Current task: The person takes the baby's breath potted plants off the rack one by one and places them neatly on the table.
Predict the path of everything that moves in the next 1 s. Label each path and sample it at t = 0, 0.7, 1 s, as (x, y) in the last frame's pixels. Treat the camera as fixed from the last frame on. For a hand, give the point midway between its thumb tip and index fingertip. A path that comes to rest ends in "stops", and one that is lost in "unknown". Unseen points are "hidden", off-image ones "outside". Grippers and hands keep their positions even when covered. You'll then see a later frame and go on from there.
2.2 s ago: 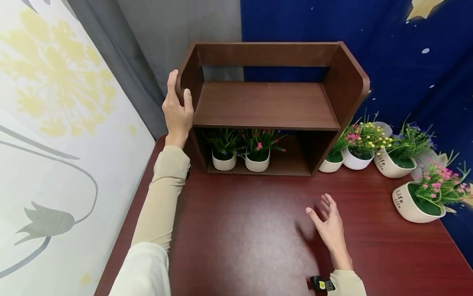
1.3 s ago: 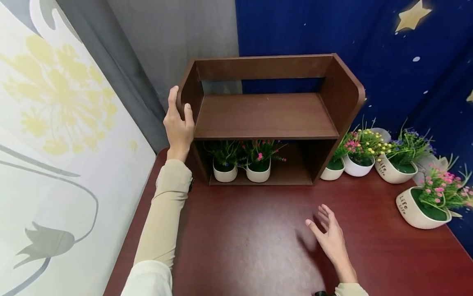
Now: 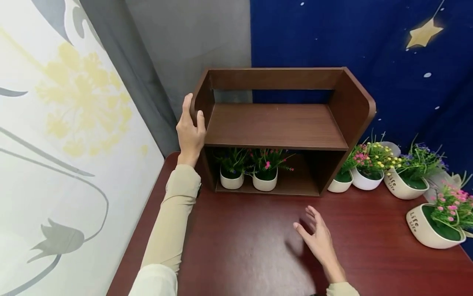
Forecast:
right hand: (297, 215) (275, 188) (271, 185)

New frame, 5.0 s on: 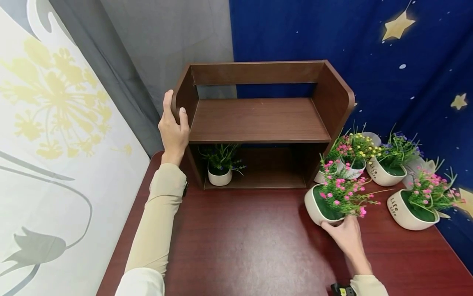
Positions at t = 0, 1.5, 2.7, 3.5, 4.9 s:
pink baby's breath plant in white pot: (333, 199) (371, 198) stops
right hand: (326, 216) (371, 208) (381, 219) (306, 212) (232, 182)

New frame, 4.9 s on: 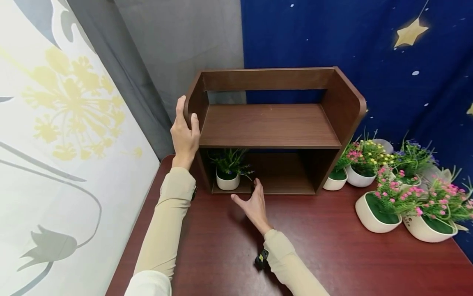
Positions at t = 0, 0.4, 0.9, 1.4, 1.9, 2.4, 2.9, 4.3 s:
purple baby's breath plant in white pot: (228, 173) (229, 172) (227, 170) (226, 170) (229, 170) (239, 182) (259, 194) (343, 210)
right hand: (241, 186) (231, 180) (224, 178) (223, 177) (224, 178) (233, 191) (253, 207) (336, 227)

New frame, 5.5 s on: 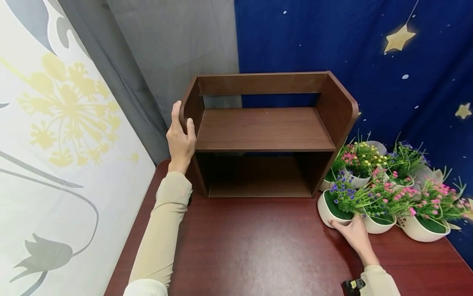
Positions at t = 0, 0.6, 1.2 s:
right hand: (337, 215) (337, 216) (332, 244)

